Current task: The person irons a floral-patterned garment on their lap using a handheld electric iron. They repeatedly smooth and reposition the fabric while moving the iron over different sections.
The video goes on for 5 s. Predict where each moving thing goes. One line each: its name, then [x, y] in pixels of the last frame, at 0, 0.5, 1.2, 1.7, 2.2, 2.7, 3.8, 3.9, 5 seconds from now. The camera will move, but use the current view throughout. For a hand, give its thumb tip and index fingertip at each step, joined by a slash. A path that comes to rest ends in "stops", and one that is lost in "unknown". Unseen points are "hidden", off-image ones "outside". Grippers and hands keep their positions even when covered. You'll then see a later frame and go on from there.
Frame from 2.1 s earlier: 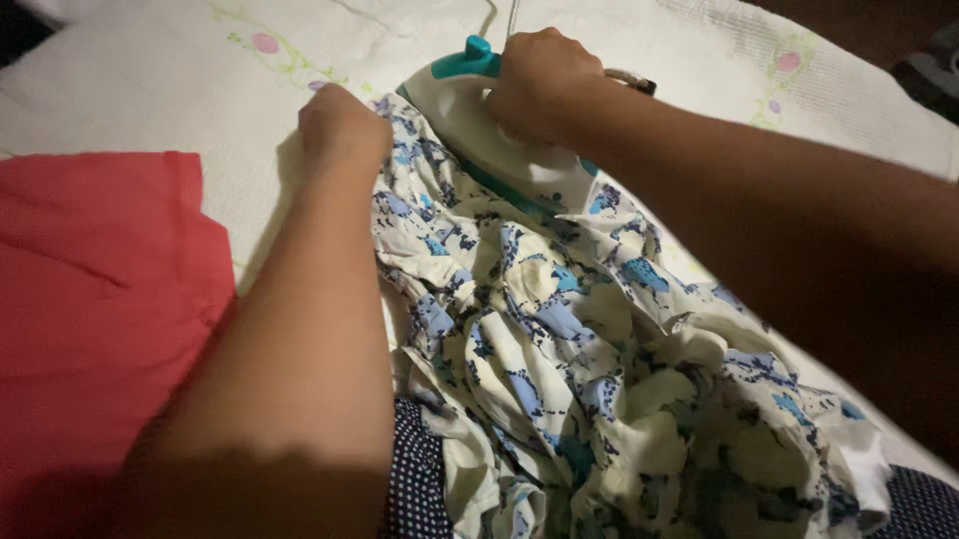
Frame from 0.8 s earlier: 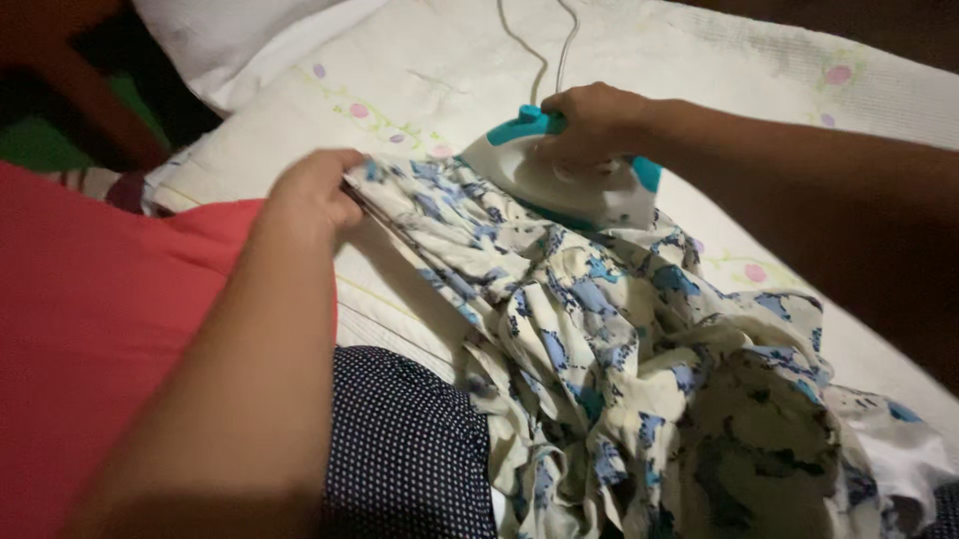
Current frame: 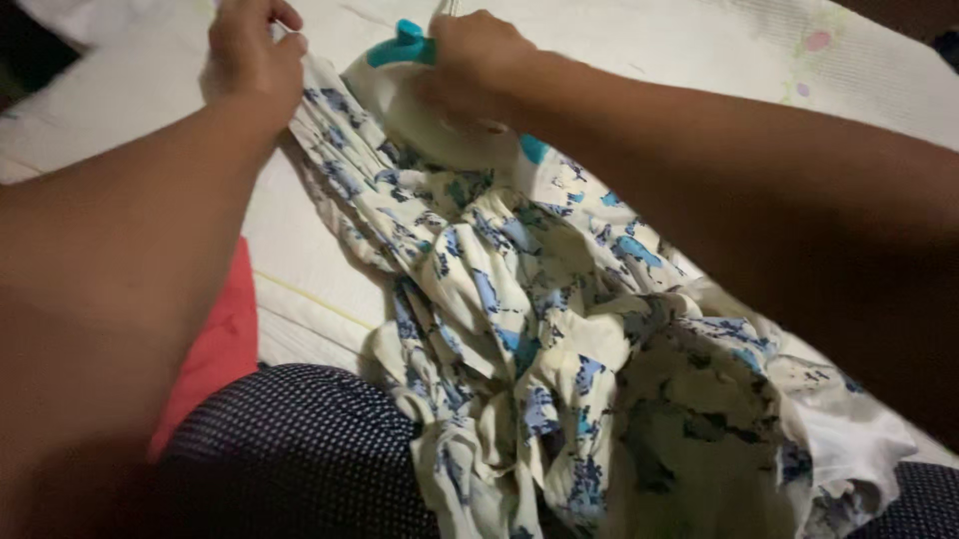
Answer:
white and teal electric iron: [442, 105] [433, 98] [437, 90] [476, 104] [522, 127] [454, 95] [506, 163] [522, 155] [450, 150]
blue and white floral garment: [577, 344] [572, 345] [572, 337] [578, 333] [585, 333] [568, 338] [586, 353] [594, 354] [597, 351]
left hand: [303, 44]/[294, 33] [276, 35]/[257, 33] [278, 36]/[257, 40] [283, 42]/[264, 44] [285, 46]/[266, 47] [298, 44]/[266, 38] [290, 84]/[268, 87] [289, 86]/[265, 86] [267, 65]/[238, 42]
right hand: [432, 93]/[454, 75] [400, 73]/[425, 42] [420, 70]/[443, 47] [455, 86]/[470, 49] [514, 106]/[534, 69] [453, 75]/[470, 55] [473, 182]/[477, 147] [494, 175]/[488, 132] [433, 154]/[427, 109]

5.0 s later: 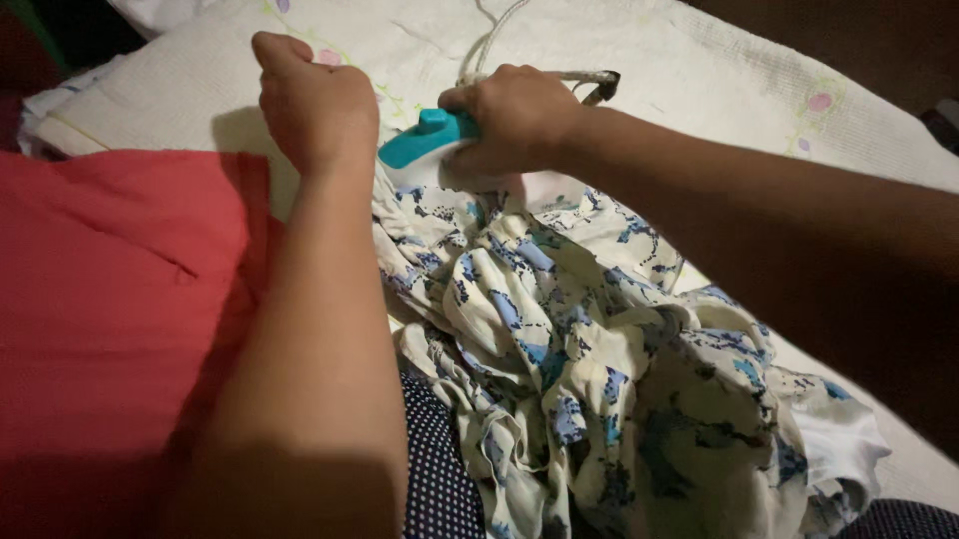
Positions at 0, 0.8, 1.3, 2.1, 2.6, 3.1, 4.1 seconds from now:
white and teal electric iron: [477, 162] [493, 146] [492, 139] [475, 126] [508, 144] [562, 161] [496, 171]
left hand: [322, 75]/[300, 54] [339, 52]/[324, 10] [333, 48]/[311, 1] [341, 89]/[314, 47] [347, 103]/[323, 60] [402, 165]/[341, 110] [340, 86]/[322, 63]
right hand: [461, 164]/[459, 125] [479, 142]/[482, 107] [487, 116]/[494, 103] [478, 107]/[488, 104] [512, 138]/[517, 121] [556, 150]/[560, 123] [482, 179]/[488, 153]

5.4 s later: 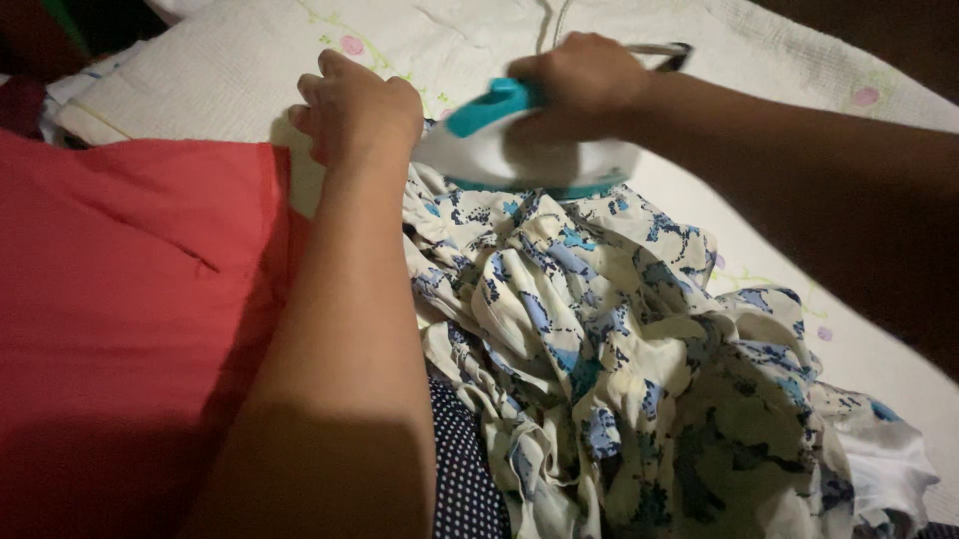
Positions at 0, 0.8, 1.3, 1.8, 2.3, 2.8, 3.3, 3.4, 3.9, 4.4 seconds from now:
white and teal electric iron: [527, 145] [512, 134] [661, 142] [765, 167] [784, 194] [831, 192] [828, 190] [829, 191] [824, 192] [831, 177]
blue and white floral garment: [622, 367] [614, 369] [623, 357] [621, 360] [608, 363] [612, 354] [603, 346] [602, 345] [622, 356] [622, 371]
left hand: [393, 90]/[327, 64] [376, 76]/[351, 64] [480, 142]/[407, 96] [438, 104]/[399, 82] [610, 181]/[624, 161] [685, 26]/[669, 23] [499, 150]/[470, 119] [481, 121]/[460, 106] [498, 134]/[427, 99] [724, 312]/[711, 267]
right hand: [520, 131]/[514, 98] [500, 110]/[511, 91] [640, 123]/[656, 79] [758, 144]/[777, 90] [772, 171]/[797, 132] [815, 167]/[852, 108] [823, 158]/[856, 123] [819, 160]/[853, 126] [822, 164]/[853, 136] [830, 152]/[865, 113]

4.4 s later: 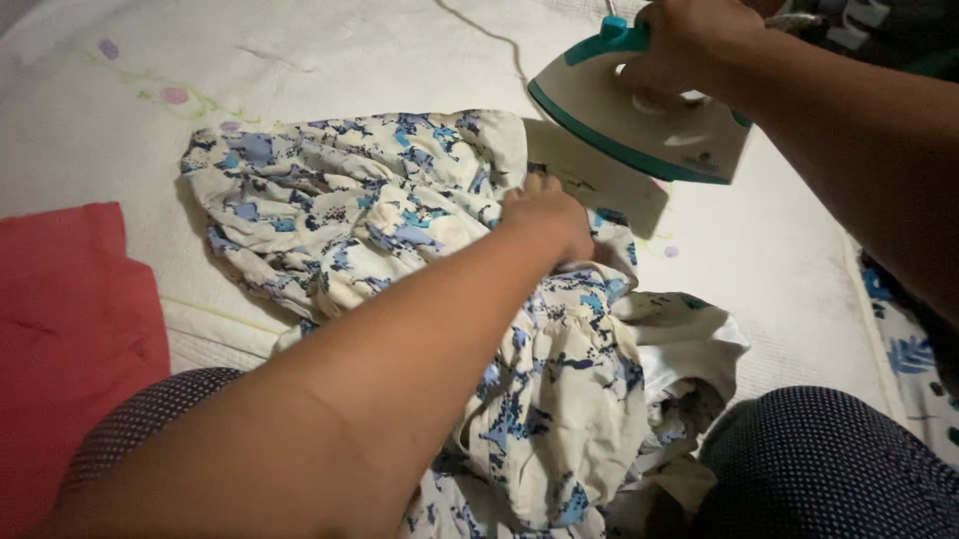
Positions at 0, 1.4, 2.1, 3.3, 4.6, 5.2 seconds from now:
white and teal electric iron: [640, 108] [673, 111] [673, 131] [673, 125] [613, 150] [565, 176]
blue and white floral garment: [517, 329] [501, 325] [499, 319] [505, 308] [494, 328] [495, 318]
left hand: [585, 251]/[569, 214] [491, 169]/[475, 144] [447, 191]/[408, 170] [652, 260]/[664, 254] [485, 254]/[487, 234] [468, 262]/[467, 252]
right hand: [629, 86]/[649, 46] [665, 90]/[682, 56] [673, 115]/[676, 84] [674, 114]/[682, 52] [630, 133]/[625, 111] [571, 163]/[557, 142]

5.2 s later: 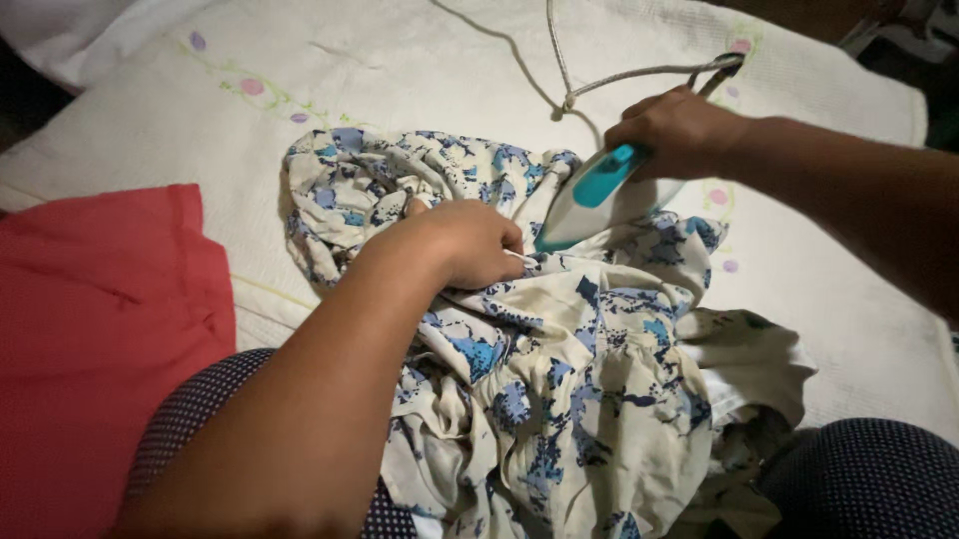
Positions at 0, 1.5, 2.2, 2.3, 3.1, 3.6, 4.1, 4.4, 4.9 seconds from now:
white and teal electric iron: [614, 187] [560, 194] [547, 186] [577, 179] [615, 214] [604, 196] [687, 178] [776, 127] [731, 136]
blue and white floral garment: [539, 329] [549, 337] [544, 333] [549, 333] [543, 334] [536, 337] [541, 335] [517, 345] [524, 324]
left hand: [516, 272]/[514, 261] [433, 143]/[428, 139] [442, 149]/[437, 144] [441, 148]/[437, 145] [435, 154]/[417, 147] [435, 160]/[430, 159] [501, 156]/[499, 142] [540, 177]/[531, 161] [446, 162]/[412, 117]
right hand: [622, 174]/[608, 153] [560, 187]/[561, 166] [553, 182]/[552, 158] [585, 175]/[588, 155] [605, 212]/[602, 188] [597, 192]/[587, 156] [664, 163]/[671, 130] [759, 105]/[769, 81] [726, 119]/[735, 72]

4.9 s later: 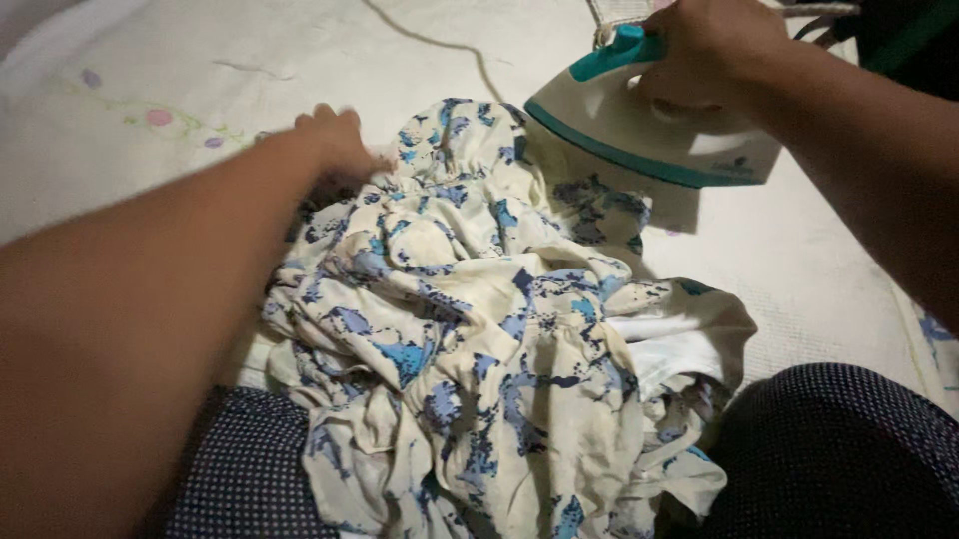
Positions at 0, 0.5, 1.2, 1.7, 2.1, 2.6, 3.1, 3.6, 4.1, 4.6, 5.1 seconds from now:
white and teal electric iron: [655, 112] [611, 124] [540, 77] [501, 61] [456, 86] [419, 119] [405, 129] [399, 128] [446, 98] [427, 122] [461, 112]
blue and white floral garment: [487, 322] [487, 322] [484, 303] [494, 300] [481, 296] [481, 299] [476, 294] [478, 290] [471, 290] [481, 310] [464, 320]
left hand: [385, 168]/[346, 126] [329, 128]/[249, 85] [239, 131]/[239, 138] [306, 162]/[287, 166] [267, 136]/[266, 152] [258, 151]/[233, 153] [226, 128]/[196, 119] [224, 125]/[195, 114] [404, 122]/[396, 117] [504, 235]/[510, 218] [527, 262]/[543, 241]
right hand: [647, 95]/[650, 46] [604, 109]/[602, 74] [538, 74]/[518, 13] [507, 52]/[501, 20] [450, 60]/[441, 41] [409, 95]/[395, 74] [399, 106]/[383, 89] [393, 104]/[378, 85] [422, 88]/[411, 66] [427, 105]/[421, 88] [472, 83]/[449, 70]

